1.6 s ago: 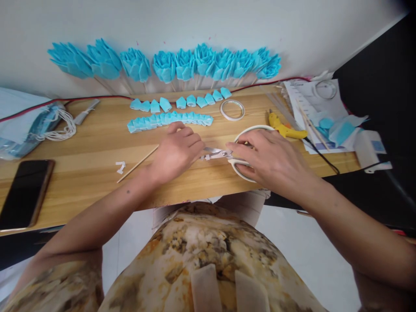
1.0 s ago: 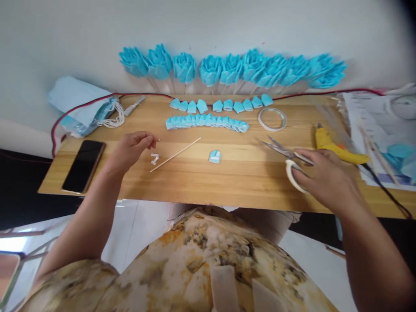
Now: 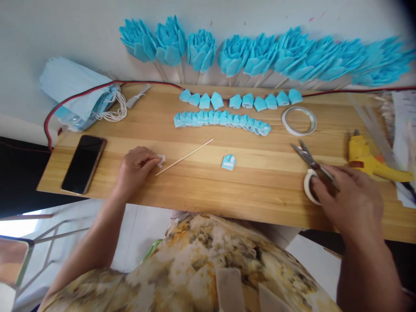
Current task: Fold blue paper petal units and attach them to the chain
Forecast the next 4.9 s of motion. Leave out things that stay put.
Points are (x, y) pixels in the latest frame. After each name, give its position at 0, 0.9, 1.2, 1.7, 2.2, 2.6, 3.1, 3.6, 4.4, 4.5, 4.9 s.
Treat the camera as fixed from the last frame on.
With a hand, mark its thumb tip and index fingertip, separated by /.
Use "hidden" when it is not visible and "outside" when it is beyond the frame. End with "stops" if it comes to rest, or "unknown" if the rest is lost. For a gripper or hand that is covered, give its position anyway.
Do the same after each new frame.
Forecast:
folded blue petal: (228, 162) (228, 162) (228, 162) (228, 162) (228, 162) (228, 162) (236, 151) (240, 138) (247, 146) (243, 143) (240, 143)
left hand: (159, 158)/(159, 163) (143, 175)/(153, 160) (175, 165)/(173, 163) (194, 159)/(189, 164) (199, 154)/(203, 162) (228, 137)/(236, 144) (243, 142)/(238, 147) (241, 141)/(232, 145) (246, 151)/(247, 145) (245, 146)/(240, 145) (249, 142)/(235, 145)
right hand: (314, 177)/(319, 167) (309, 180)/(310, 166) (309, 183)/(308, 169) (324, 187)/(322, 172) (300, 178)/(293, 164) (233, 154)/(231, 152) (242, 149)/(246, 148) (249, 145)/(245, 146) (258, 145)/(252, 145) (254, 145)/(249, 145) (247, 147)/(245, 147)

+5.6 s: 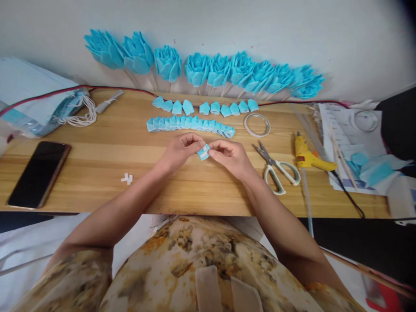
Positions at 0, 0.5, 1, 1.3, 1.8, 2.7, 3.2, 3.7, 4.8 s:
folded blue petal: (203, 153) (205, 154) (207, 145) (208, 144) (208, 144) (206, 152) (204, 152) (206, 147) (208, 144)
right hand: (206, 152)/(205, 153) (209, 150)/(207, 154) (211, 146)/(212, 150) (212, 146)/(211, 149) (212, 146)/(210, 149) (206, 151)/(209, 155) (209, 151)/(208, 152) (212, 146)/(212, 150) (213, 149)/(212, 152)

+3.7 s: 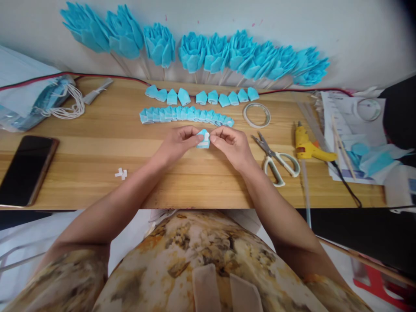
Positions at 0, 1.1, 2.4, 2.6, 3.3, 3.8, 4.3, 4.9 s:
white tape backing strip: (206, 137) hidden (128, 135) (115, 161) (118, 166) (121, 170) (121, 170) hidden
left hand: (208, 137)/(201, 141) (206, 137)/(206, 139) (121, 135)/(122, 137) (110, 156)/(111, 163) (164, 144)/(169, 136) (198, 136)/(191, 142) (191, 129)/(191, 134) (201, 141)/(201, 142)

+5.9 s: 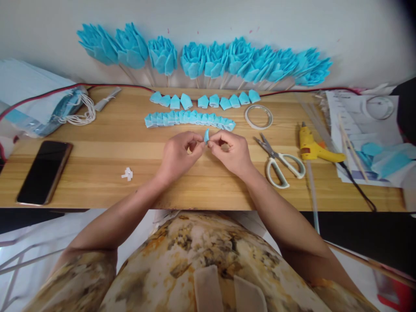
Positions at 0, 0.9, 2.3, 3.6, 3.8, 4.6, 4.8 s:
left hand: (200, 144)/(203, 144) (198, 146)/(201, 147) (199, 140)/(195, 143) (201, 144)/(202, 145) (198, 144)/(201, 147) (197, 142)/(199, 146) (189, 138)/(190, 143)

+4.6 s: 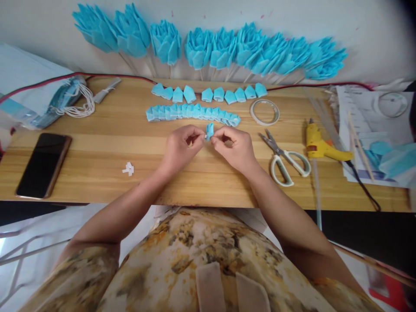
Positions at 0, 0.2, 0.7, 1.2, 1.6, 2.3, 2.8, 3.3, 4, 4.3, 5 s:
folded blue petal: (210, 132) (212, 127) (210, 127) (189, 137) (179, 134) (120, 112) (136, 111) (137, 110) (141, 111) stops
white tape backing strip: (205, 136) (200, 132) (122, 164) stops
left hand: (201, 137)/(202, 142) (193, 133)/(194, 139) (114, 163)/(113, 170) (117, 155)/(120, 152) (136, 139)/(143, 137) (114, 105)/(114, 110) (129, 106)/(132, 111) (130, 105)/(133, 112) (135, 105)/(139, 113) stops
right hand: (213, 140)/(215, 144) (217, 134)/(219, 139) (213, 134)/(216, 138) (194, 142)/(197, 147) (184, 140)/(189, 145) (162, 100)/(155, 103) (155, 111)/(156, 113) (156, 115)/(157, 118) (147, 109)/(145, 103) stops

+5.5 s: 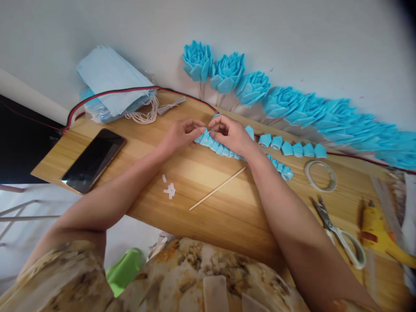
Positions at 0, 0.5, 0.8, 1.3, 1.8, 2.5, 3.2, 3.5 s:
left hand: (204, 131)/(204, 128) (204, 139)/(208, 115) (205, 135)/(204, 133) (201, 139)/(192, 142) (202, 141)/(193, 144) (203, 138)/(194, 143) (207, 139)/(201, 142) (205, 141)/(196, 144)
right hand: (209, 135)/(209, 128) (206, 137)/(203, 123) (210, 133)/(204, 118) (210, 135)/(203, 118) (206, 136)/(201, 119) (211, 135)/(204, 113) (211, 130)/(205, 112) (205, 136)/(200, 113)

